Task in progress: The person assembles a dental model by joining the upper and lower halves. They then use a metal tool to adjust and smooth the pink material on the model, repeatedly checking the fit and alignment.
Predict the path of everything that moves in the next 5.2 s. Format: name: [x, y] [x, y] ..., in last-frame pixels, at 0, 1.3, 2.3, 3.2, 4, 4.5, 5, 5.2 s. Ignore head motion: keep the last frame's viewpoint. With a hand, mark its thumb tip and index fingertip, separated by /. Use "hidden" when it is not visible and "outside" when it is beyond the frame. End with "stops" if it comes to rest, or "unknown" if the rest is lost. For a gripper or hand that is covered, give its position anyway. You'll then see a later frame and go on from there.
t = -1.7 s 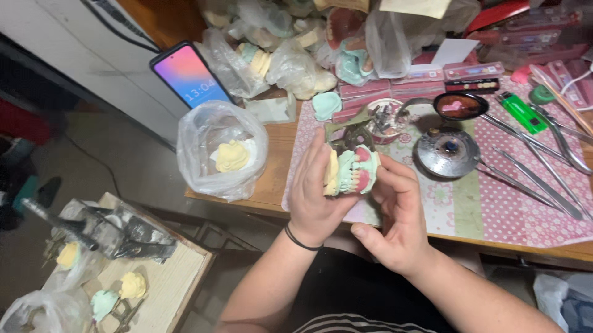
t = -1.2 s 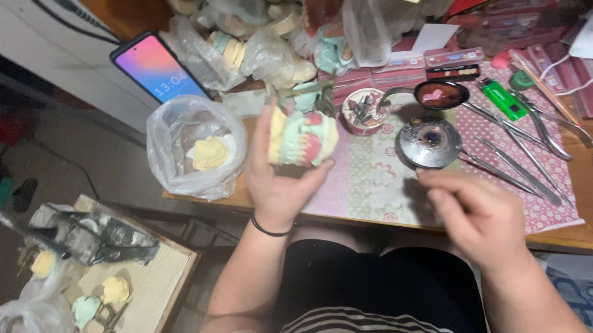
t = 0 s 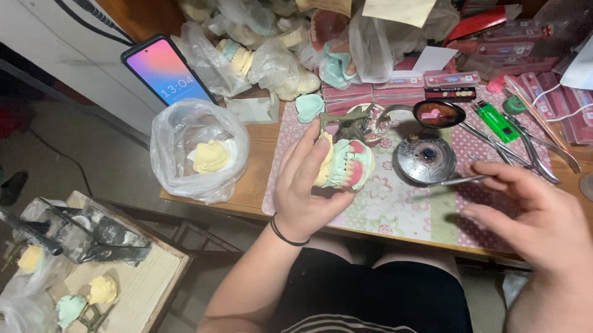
dental model on metal articulator: [344, 159] [345, 167] [348, 173] stops
thin metal wax spatula: [463, 180] [515, 146] [482, 152] [418, 181] [474, 152] [479, 153] [506, 141] [496, 136]
left hand: [345, 179]/[327, 141] [366, 192]/[324, 155] [372, 199]/[328, 163] [366, 195]/[332, 160] [362, 199]/[329, 160] [363, 190]/[325, 158] stops
right hand: [467, 214]/[477, 171] [503, 144]/[497, 142] [498, 154]/[482, 149] [439, 188]/[422, 183] [498, 146]/[479, 150] [498, 148]/[481, 151] [513, 136]/[498, 138] [508, 130]/[490, 133]

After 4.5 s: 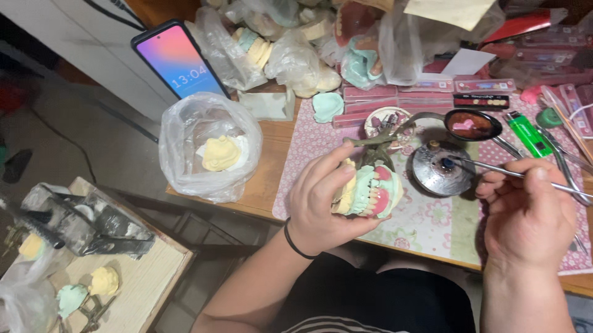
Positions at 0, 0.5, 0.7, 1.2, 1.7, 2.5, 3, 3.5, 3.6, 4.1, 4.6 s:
thin metal wax spatula: [519, 176] [551, 167] [541, 161] [475, 201] [456, 213] [464, 232] [463, 252] [546, 158] [545, 160] [464, 213] [460, 216]
left hand: [387, 207]/[350, 172] [386, 205]/[350, 172] [384, 209]/[349, 174] [385, 213]/[353, 174] [385, 221]/[352, 172] [388, 220]/[350, 172] [389, 219]/[346, 169] [394, 224]/[345, 172] stops
right hand: [536, 169]/[515, 170] [558, 159]/[537, 157] [552, 151]/[528, 151] [501, 197]/[474, 197] [474, 220]/[453, 207] [467, 242]/[451, 227] [466, 261]/[450, 243] [563, 151]/[530, 146] [558, 150]/[526, 147] [490, 216]/[462, 209] [477, 222]/[454, 211]

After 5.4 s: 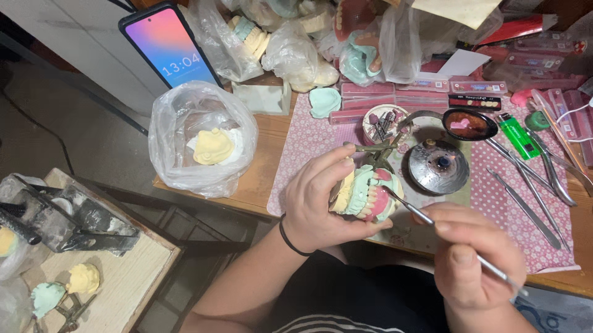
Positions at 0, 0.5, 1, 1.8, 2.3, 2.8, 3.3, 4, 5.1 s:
thin metal wax spatula: [456, 241] [431, 269] [519, 218] [545, 174] [546, 179] [452, 214] [458, 217] [463, 214] [520, 180]
right hand: [460, 250]/[445, 228] [425, 287]/[417, 254] [523, 199]/[500, 200] [567, 163]/[534, 165] [559, 165]/[528, 167] [473, 217]/[450, 211] [485, 218]/[459, 214] [487, 213]/[459, 210] [530, 168]/[505, 174]

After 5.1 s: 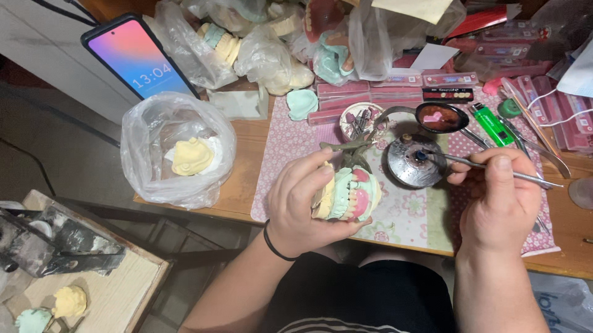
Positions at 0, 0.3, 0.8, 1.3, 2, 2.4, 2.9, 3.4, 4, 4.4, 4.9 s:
thin metal wax spatula: [493, 168] [494, 170] [455, 206] [436, 227] [436, 216] [434, 218] [432, 215] [435, 222] [425, 255] [412, 271] [410, 276]
right hand: [501, 156]/[479, 163] [500, 155]/[478, 164] [486, 209]/[452, 201] [444, 232]/[424, 223] [450, 223]/[426, 212] [446, 225]/[423, 214] [452, 221]/[421, 211] [459, 234]/[422, 213] [423, 274]/[403, 231] [401, 299]/[395, 249] [395, 302]/[393, 252]

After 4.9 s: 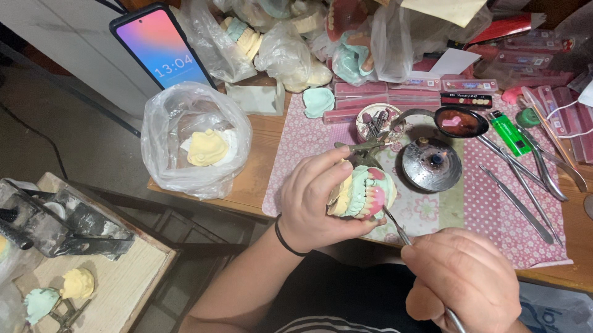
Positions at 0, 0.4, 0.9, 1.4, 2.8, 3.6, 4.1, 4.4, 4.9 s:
thin metal wax spatula: [428, 277] [494, 267] [528, 160] [465, 221] [454, 223] [479, 216] [485, 216] [490, 213] [515, 213]
left hand: [381, 218]/[346, 168] [386, 219]/[346, 167] [389, 230]/[345, 168] stops
right hand: [412, 302]/[410, 253] [505, 237]/[464, 242] [541, 148]/[513, 148] [488, 220]/[458, 217] [470, 225]/[445, 220] [484, 216]/[469, 208] [480, 216]/[473, 207] [476, 210]/[469, 202] [499, 211]/[489, 196]

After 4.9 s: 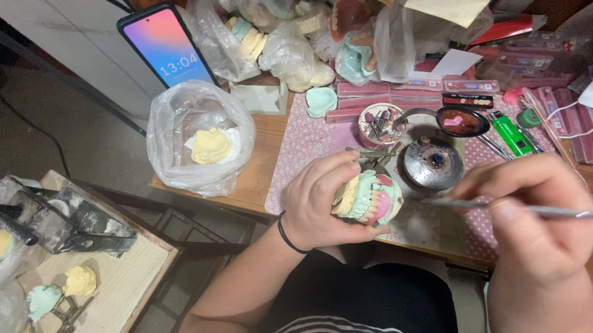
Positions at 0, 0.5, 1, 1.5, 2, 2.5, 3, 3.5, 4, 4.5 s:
dental model on metal articulator: [367, 191] [369, 194] [372, 195] [372, 195] [373, 195] [373, 199] stops
thin metal wax spatula: [514, 208] [510, 164] [514, 165] [512, 165] [513, 165] [504, 179] [467, 184] [466, 195] [485, 198] [485, 193]
left hand: [390, 228]/[356, 167] [391, 231]/[355, 169] [392, 234]/[358, 169] [391, 235]/[359, 170] [392, 237]/[361, 172] [392, 241]/[365, 172] [391, 248]/[365, 176] [391, 245]/[366, 175] [392, 240]/[367, 175] [394, 240]/[370, 175]
right hand: [499, 206]/[489, 192] [525, 150]/[497, 154] [532, 152]/[502, 155] [530, 153]/[499, 157] [531, 153]/[500, 156] [526, 171]/[506, 173] [477, 175]/[464, 174] [474, 188]/[462, 182] [484, 194]/[469, 185] [482, 187]/[466, 180]

